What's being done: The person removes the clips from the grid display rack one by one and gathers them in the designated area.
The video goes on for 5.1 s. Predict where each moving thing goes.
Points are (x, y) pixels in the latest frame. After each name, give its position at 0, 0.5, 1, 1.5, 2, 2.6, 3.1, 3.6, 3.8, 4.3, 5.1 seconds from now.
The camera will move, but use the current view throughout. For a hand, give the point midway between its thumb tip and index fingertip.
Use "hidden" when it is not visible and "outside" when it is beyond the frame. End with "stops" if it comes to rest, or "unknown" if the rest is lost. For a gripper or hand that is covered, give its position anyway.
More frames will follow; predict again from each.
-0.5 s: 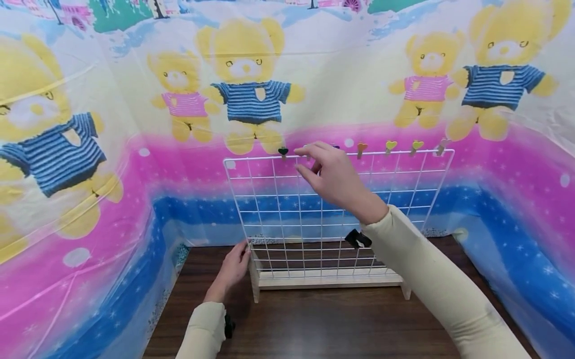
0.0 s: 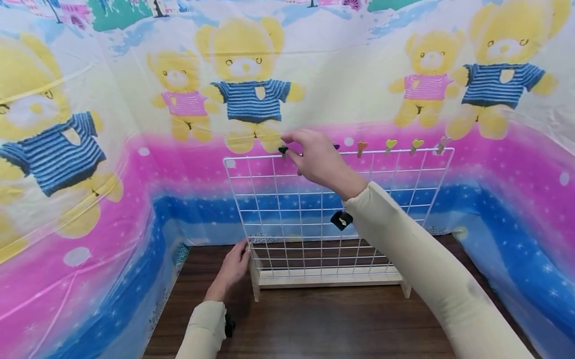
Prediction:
green heart clip: (283, 152) (282, 152) (284, 152) (284, 148) (289, 167) (306, 210) (310, 237) (307, 264) (306, 272) (305, 288) (302, 311)
right hand: (277, 150) (275, 155) (276, 154) (276, 148) (282, 167) (298, 209) (302, 233) (300, 258) (298, 266) (297, 285) (295, 301)

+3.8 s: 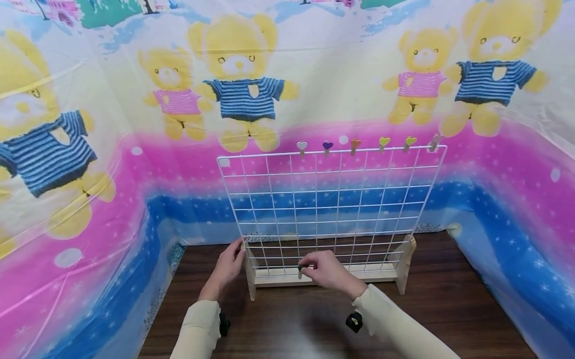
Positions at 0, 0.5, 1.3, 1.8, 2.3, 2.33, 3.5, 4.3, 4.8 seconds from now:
green heart clip: (300, 270) (299, 287) (297, 309) stops
right hand: (293, 265) (292, 283) (291, 299) (290, 302) (289, 302) (289, 302) (296, 277) (302, 235) (302, 201)

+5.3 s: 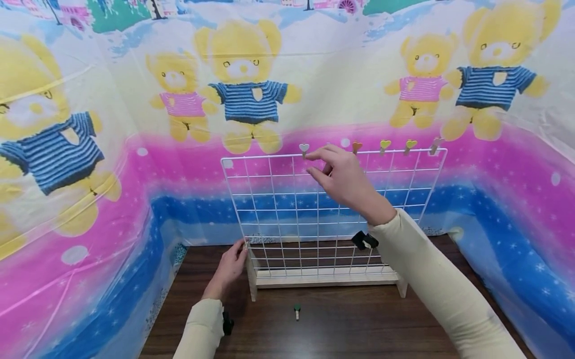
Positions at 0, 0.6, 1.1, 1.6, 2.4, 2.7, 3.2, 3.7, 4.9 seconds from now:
white heart clip: (305, 150) (305, 150) (304, 150) (305, 152) (306, 163) (310, 173) (309, 199) (307, 221) (312, 281)
right hand: (299, 167) (295, 151) (293, 151) (294, 152) (297, 163) (300, 172) (299, 196) (298, 219) (303, 272)

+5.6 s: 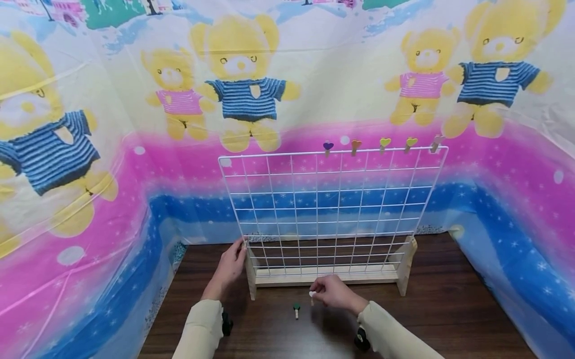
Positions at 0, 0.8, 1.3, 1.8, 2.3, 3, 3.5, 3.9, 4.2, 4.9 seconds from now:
right hand: (304, 289) (303, 300) (305, 302) (305, 300) (303, 299) (312, 280) (315, 257) (321, 225) (326, 195) (318, 150)

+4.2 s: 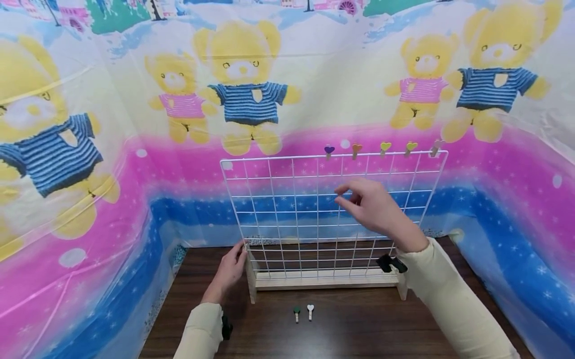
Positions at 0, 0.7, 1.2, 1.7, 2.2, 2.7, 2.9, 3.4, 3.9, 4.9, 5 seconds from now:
purple heart clip: (329, 152) (329, 152) (328, 152) (328, 153) (328, 169) (331, 197) (333, 207) (328, 243) (327, 277) (325, 301) (325, 303)
right hand: (327, 198) (319, 153) (317, 152) (318, 153) (319, 167) (322, 196) (324, 205) (319, 241) (319, 270) (316, 293) (316, 294)

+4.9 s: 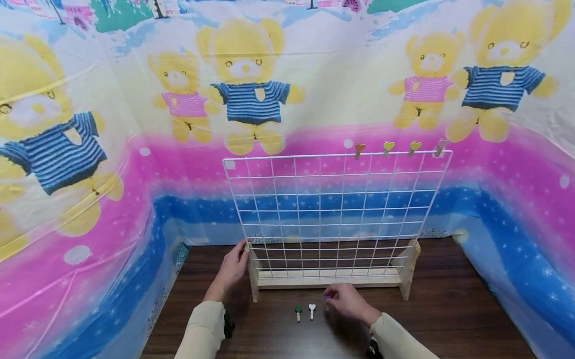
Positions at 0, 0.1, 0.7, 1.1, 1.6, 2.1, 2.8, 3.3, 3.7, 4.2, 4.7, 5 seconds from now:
right hand: (318, 292) (318, 294) (316, 299) (315, 301) (316, 301) (317, 300) (317, 299) (324, 291) (328, 279) (332, 263) (338, 240) (340, 228)

